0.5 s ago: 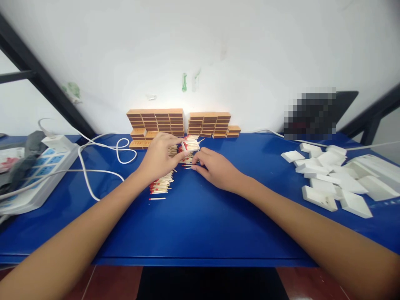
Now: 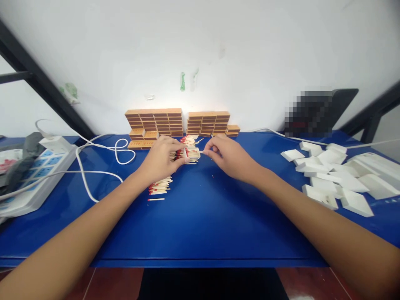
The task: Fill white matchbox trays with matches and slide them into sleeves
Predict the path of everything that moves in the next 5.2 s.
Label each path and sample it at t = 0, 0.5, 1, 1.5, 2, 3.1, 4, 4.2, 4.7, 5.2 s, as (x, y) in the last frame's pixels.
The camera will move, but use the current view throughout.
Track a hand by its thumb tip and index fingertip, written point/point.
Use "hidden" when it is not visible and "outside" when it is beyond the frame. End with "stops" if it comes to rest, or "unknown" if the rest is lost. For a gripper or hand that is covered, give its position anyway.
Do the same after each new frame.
white tray full of matches: (193, 153) (200, 159) (203, 158) (205, 159) (213, 178) (213, 177) (210, 171) (201, 156) (194, 149) (195, 149)
orange matchbox sleeve: (233, 127) (233, 127) (233, 127) (233, 127) (233, 127) (233, 127) (243, 127) (245, 121) (211, 143) (210, 142)
left hand: (191, 158)/(190, 151) (197, 165)/(199, 155) (200, 164)/(201, 154) (201, 168)/(203, 155) (208, 186)/(208, 173) (208, 182)/(211, 177) (206, 177)/(206, 168) (200, 165)/(197, 157) (194, 156)/(187, 147) (195, 157)/(194, 144)
right hand: (204, 153)/(206, 155) (206, 155)/(207, 156) (204, 152)/(207, 154) (210, 150)/(213, 153) (215, 169)/(219, 168) (216, 171)/(219, 171) (235, 125)/(242, 129) (247, 120)/(249, 126) (213, 139)/(219, 149) (213, 137)/(219, 148)

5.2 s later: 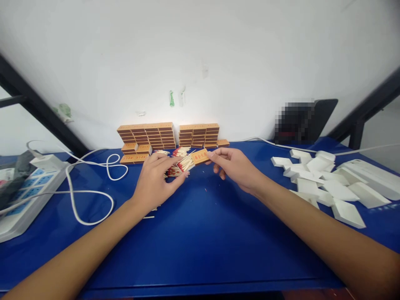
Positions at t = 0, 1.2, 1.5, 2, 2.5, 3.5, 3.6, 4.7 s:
orange matchbox sleeve: (199, 157) (199, 158) (194, 164) (190, 171) (189, 168) (141, 147) stops
left hand: (186, 172)/(184, 159) (186, 173)/(195, 163) (189, 176)/(192, 157) (194, 185)/(191, 160) (187, 176)/(187, 162) (138, 149)/(139, 144) (139, 148)/(139, 144) (153, 149)/(121, 136)
right hand: (201, 153)/(209, 162) (205, 152)/(205, 151) (200, 160)/(194, 155) (193, 168)/(183, 160) (196, 172)/(192, 163) (201, 166)/(201, 168) (201, 166)/(201, 168) (203, 163)/(204, 167)

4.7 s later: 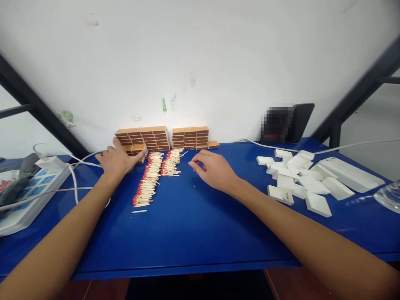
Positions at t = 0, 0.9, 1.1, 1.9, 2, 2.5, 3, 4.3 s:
white matchbox tray: (265, 161) (265, 161) (265, 161) (257, 160) (257, 160) (183, 184) (176, 186) (181, 187)
left hand: (148, 151)/(119, 139) (148, 148)/(114, 138) (142, 146)/(113, 134) (158, 156)/(157, 154) (159, 156)/(158, 155) (182, 197)/(183, 172) (177, 194)/(177, 185) (180, 197)/(174, 189)
right hand: (191, 162)/(193, 167) (195, 160)/(196, 164) (198, 159)/(199, 164) (248, 160)/(251, 156) (251, 161)/(253, 159) (201, 189)/(195, 193) (192, 189)/(186, 191) (189, 185)/(193, 186)

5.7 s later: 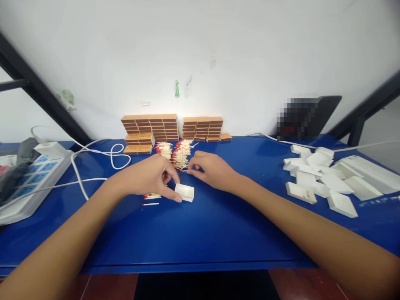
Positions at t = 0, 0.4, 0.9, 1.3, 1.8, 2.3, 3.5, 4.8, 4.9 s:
white matchbox tray: (184, 193) (183, 191) (184, 187) (189, 182) (186, 187) (185, 186) (184, 186) stops
red-tipped match: hidden (184, 173) (189, 173) (190, 182) hidden hidden hidden hidden hidden
left hand: (181, 201)/(174, 189) (180, 201)/(174, 190) (182, 197)/(176, 186) (188, 192)/(181, 181) (184, 198)/(177, 187) (183, 197)/(176, 186) (182, 197)/(175, 186) (178, 199)/(172, 188) (178, 199)/(172, 188)
right hand: (191, 171)/(191, 173) (189, 171)/(189, 172) (194, 170)/(196, 173) (195, 180)/(196, 181) (191, 170)/(190, 169) (194, 172)/(196, 174) (186, 171)/(188, 171) (185, 170)/(181, 167) (185, 170)/(181, 168)

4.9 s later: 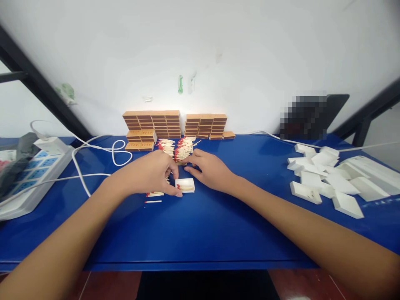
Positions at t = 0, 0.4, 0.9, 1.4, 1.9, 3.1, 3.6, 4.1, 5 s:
right hand: (187, 168)/(183, 165) (187, 168)/(185, 169) (189, 169)/(191, 171) (190, 172)/(191, 171) (195, 171)/(196, 172) (195, 181)/(198, 184) (197, 172)/(197, 173) (191, 169)/(193, 170) (189, 167)/(188, 168)

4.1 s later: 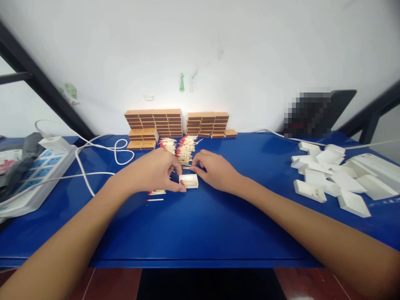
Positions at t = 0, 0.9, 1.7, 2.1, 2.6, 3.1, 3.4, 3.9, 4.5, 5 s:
small bunch of matches: hidden (185, 164) (192, 166) (189, 176) hidden hidden hidden hidden hidden hidden
right hand: (193, 168)/(194, 168) (191, 165)/(190, 166) (200, 163)/(201, 166) (197, 175)/(198, 177) (190, 166)/(189, 167) (190, 165)/(192, 167) (194, 165)/(196, 168) (191, 165)/(188, 165) (190, 165)/(192, 168) (193, 164)/(195, 166)

